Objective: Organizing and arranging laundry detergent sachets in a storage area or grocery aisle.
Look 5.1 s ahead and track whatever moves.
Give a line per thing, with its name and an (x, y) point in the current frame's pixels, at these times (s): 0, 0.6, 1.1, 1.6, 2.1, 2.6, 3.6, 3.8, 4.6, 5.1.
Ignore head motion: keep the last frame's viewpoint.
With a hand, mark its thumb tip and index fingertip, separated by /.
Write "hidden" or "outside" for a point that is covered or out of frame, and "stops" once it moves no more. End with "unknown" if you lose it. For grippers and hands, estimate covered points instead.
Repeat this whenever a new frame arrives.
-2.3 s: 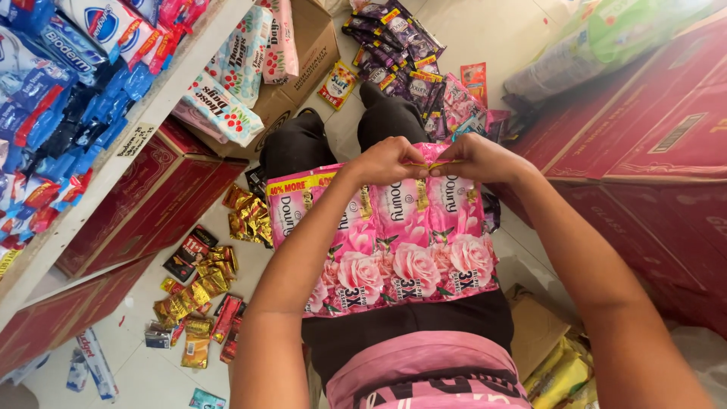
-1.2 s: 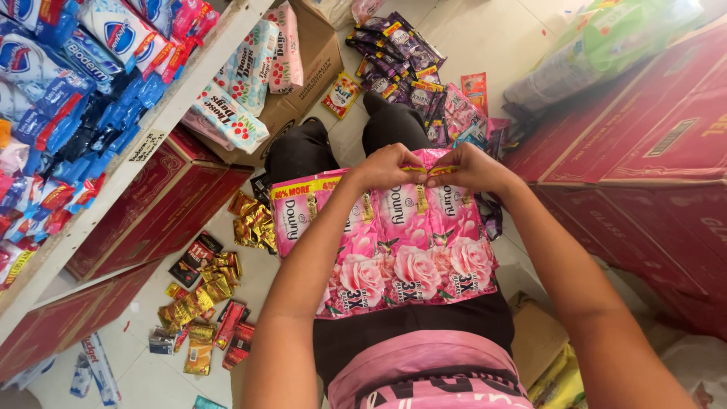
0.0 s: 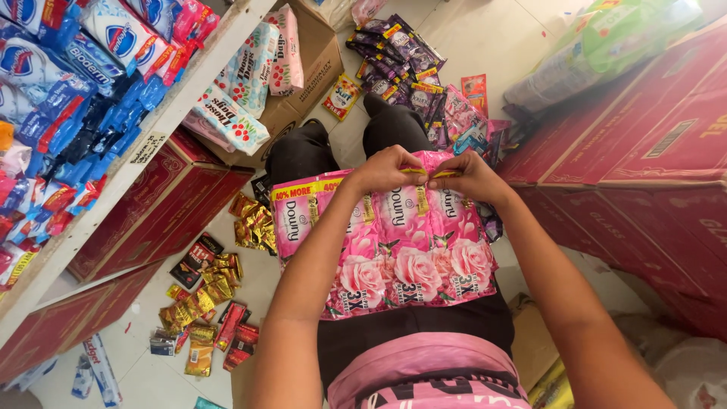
strip of pink Downy sachets: (365, 241) (363, 244) (366, 239) (365, 237) (365, 235) (364, 232) (361, 229) (357, 230) (360, 232) (352, 225)
pink Downy sachet: (460, 235) (461, 238) (461, 235) (457, 228) (460, 225) (465, 226) (464, 219) (460, 223) (461, 224) (456, 208)
pink Downy sachet: (407, 239) (403, 241) (408, 238) (406, 235) (409, 232) (414, 230) (410, 223) (407, 226) (408, 227) (401, 214)
left hand: (423, 183)/(424, 177) (420, 199)/(416, 189) (422, 198)/(416, 186) (421, 192)/(420, 185) (426, 187)/(420, 179) (429, 185)/(415, 172) (433, 167)/(416, 136) (431, 168)/(419, 136) (431, 167)/(418, 135) (433, 191)/(412, 155)
right hand: (432, 186)/(429, 182) (435, 204)/(442, 184) (435, 198)/(448, 185) (469, 158)/(458, 165) (475, 176)/(463, 182) (486, 180)/(471, 185) (480, 189)/(465, 194) (482, 193)/(466, 199) (494, 192)/(478, 195) (471, 186)/(464, 196)

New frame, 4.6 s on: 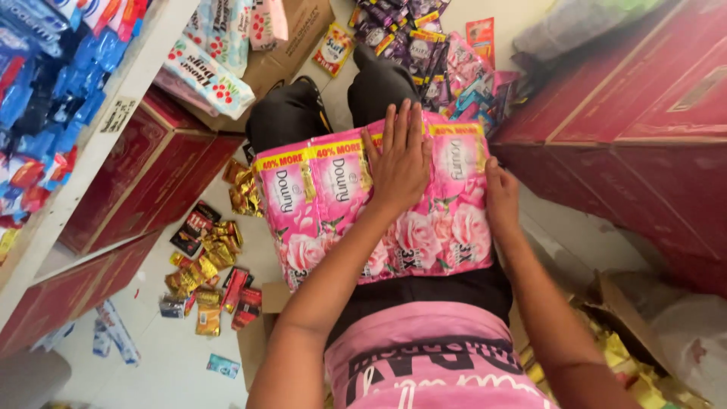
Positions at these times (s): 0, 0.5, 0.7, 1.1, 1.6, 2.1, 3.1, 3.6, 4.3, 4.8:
strip of pink Downy sachets: (354, 207) (346, 201) (349, 204) (348, 202) (346, 201) (347, 193) (342, 191) (344, 197) (363, 200) (363, 200)
pink Downy sachet: (461, 197) (455, 181) (460, 183) (459, 186) (467, 193) (467, 171) (467, 157) (536, 183) (553, 81) (429, 53)
pink Downy sachet: (404, 202) (396, 189) (400, 191) (401, 189) (401, 187) (401, 175) (396, 164) (401, 170) (439, 160) (439, 160)
left hand: (428, 137)/(413, 101) (430, 164)/(406, 125) (422, 163)/(410, 125) (423, 163)/(414, 128) (423, 162)/(413, 126) (423, 145)/(409, 110) (426, 154)/(414, 116) (435, 160)/(418, 121) (508, 148)/(517, 121) (412, 50)/(385, 10)
right hand: (497, 161)/(480, 165) (472, 156)/(464, 167) (482, 149)/(474, 173) (487, 154)/(471, 164) (505, 162)/(486, 163) (495, 161)/(493, 168) (495, 143)/(489, 160) (552, 146)/(553, 163) (588, 56)/(579, 56) (495, 93)/(468, 105)

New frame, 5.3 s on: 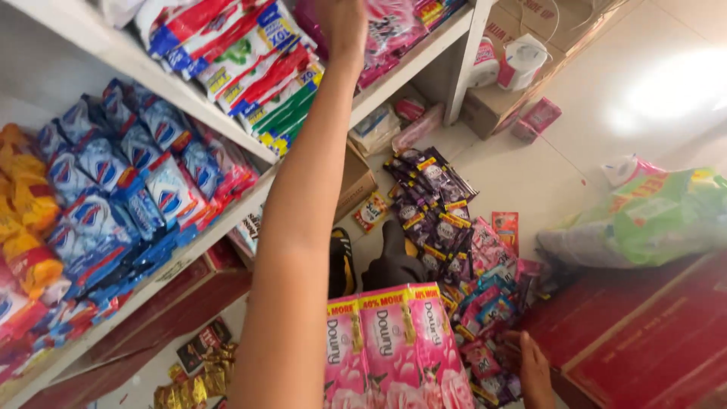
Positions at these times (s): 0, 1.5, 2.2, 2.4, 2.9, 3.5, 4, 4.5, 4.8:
strip of pink Downy sachets: (384, 354) (361, 359) (360, 387) (354, 391) (348, 394) (353, 407) outside outside outside
pink Downy sachet: (437, 350) (453, 349) (471, 383) outside outside outside outside outside outside
left hand: outside (418, 196)/(420, 185) (333, 326)/(323, 334) (335, 340)/(330, 333) (439, 337)/(430, 323) (460, 361)/(446, 352) (452, 377)/(445, 369) (446, 379)/(442, 368) (447, 396)/(443, 384)
right hand: (527, 333)/(507, 333) (495, 322)/(477, 321) (507, 385)/(498, 375) outside (452, 329)/(446, 314) (467, 360)/(471, 352) (463, 366)/(467, 362) (461, 404)/(455, 381) (461, 398)/(461, 380)

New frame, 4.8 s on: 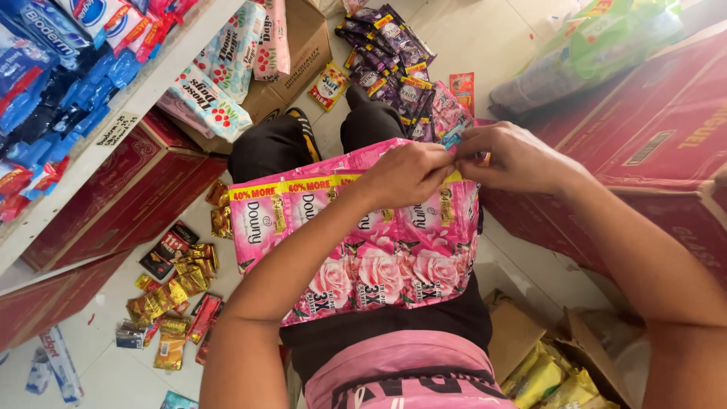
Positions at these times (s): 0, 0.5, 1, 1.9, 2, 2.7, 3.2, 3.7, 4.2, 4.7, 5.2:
strip of pink Downy sachets: (354, 236) (353, 232) (355, 233) (355, 230) (355, 231) (350, 231) (351, 230) (351, 230) (353, 232) (344, 229) (339, 229)
pink Downy sachet: (466, 227) (465, 224) (468, 224) (471, 225) (471, 225) (464, 220) (472, 216) (475, 229) (481, 230) (490, 200) (486, 198)
left hand: (452, 172)/(446, 169) (451, 167)/(446, 161) (451, 198)/(439, 189) (449, 205)/(441, 194) (446, 203)/(437, 191) (446, 196)/(433, 181) (450, 150)/(436, 157) (455, 154)/(441, 158) (457, 155)/(443, 156) (459, 205)/(448, 175) (452, 210)/(445, 189)
right hand: (464, 172)/(461, 163) (468, 171)/(468, 172) (463, 201)/(474, 190) (469, 205)/(473, 188) (470, 203)/(470, 188) (476, 167)/(447, 184) (492, 182)/(481, 189) (504, 191)/(492, 204) (506, 188)/(498, 202) (519, 179)/(500, 163) (463, 195)/(465, 172)

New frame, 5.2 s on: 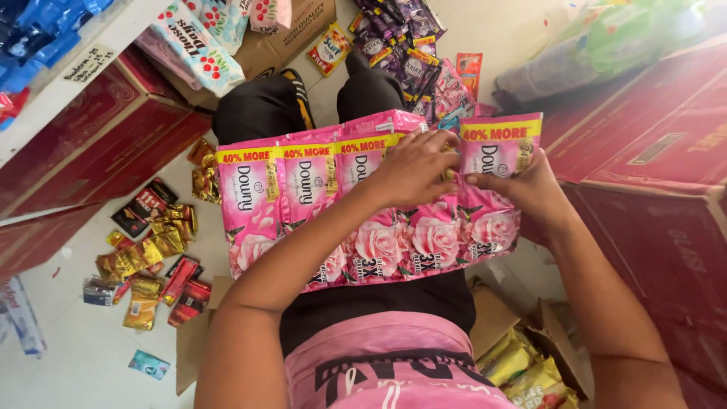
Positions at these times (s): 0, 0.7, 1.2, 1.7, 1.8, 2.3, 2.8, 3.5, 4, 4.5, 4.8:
pink Downy sachet: (495, 185) (496, 192) (487, 218) (491, 216) (492, 212) (502, 221) (484, 222) (504, 221) (499, 216) (502, 229) (500, 237)
left hand: (458, 194)/(453, 173) (451, 185)/(449, 177) (451, 212)/(451, 188) (451, 209)/(449, 195) (453, 210)/(450, 195) (457, 209)/(450, 197) (453, 206)/(453, 190) (453, 215)/(449, 198) (446, 221)/(457, 198) (461, 246)/(458, 225) (450, 243)/(453, 225)
right hand: (472, 180)/(477, 157) (474, 181)/(480, 161) (485, 200)/(482, 183) (492, 197)/(488, 190) (493, 196)/(490, 189) (505, 199)/(502, 192) (517, 217)/(480, 203) (500, 218)/(495, 207) (494, 226)/(492, 212) (501, 228)/(482, 213) (492, 228)/(481, 219)

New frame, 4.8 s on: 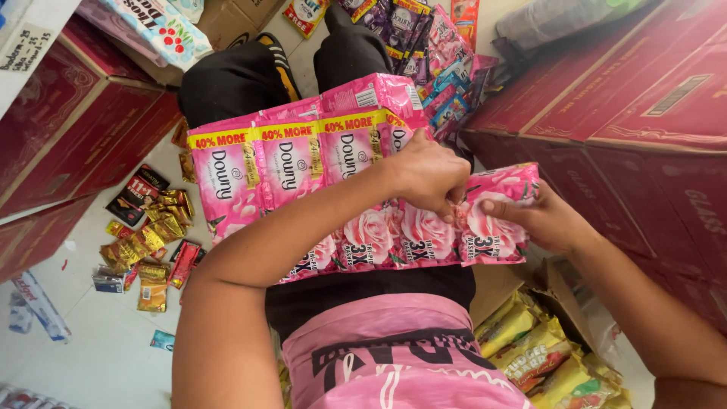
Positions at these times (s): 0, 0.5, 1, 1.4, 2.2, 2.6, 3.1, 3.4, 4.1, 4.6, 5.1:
strip of pink Downy sachets: (325, 184) (322, 184) (321, 180) (320, 170) (325, 172) (322, 173) (345, 178) stops
pink Downy sachet: (496, 215) (496, 206) (497, 185) (509, 192) (497, 192) (555, 224) (543, 141) (445, 102) outside outside outside
left hand: (442, 226)/(445, 206) (445, 221)/(443, 205) (449, 214)/(453, 192) (460, 194)/(457, 189) (462, 194)/(467, 153) (458, 191)/(461, 151) (459, 139)/(474, 136) (429, 84)/(421, 32) outside outside outside
right hand: (487, 207)/(476, 196) (503, 216)/(488, 201) (513, 182)/(516, 190) (532, 175)/(528, 189) (519, 180)/(509, 197) (567, 209)/(558, 217) (576, 161)/(551, 173) (514, 137)/(480, 145) (507, 162)/(495, 164) unknown

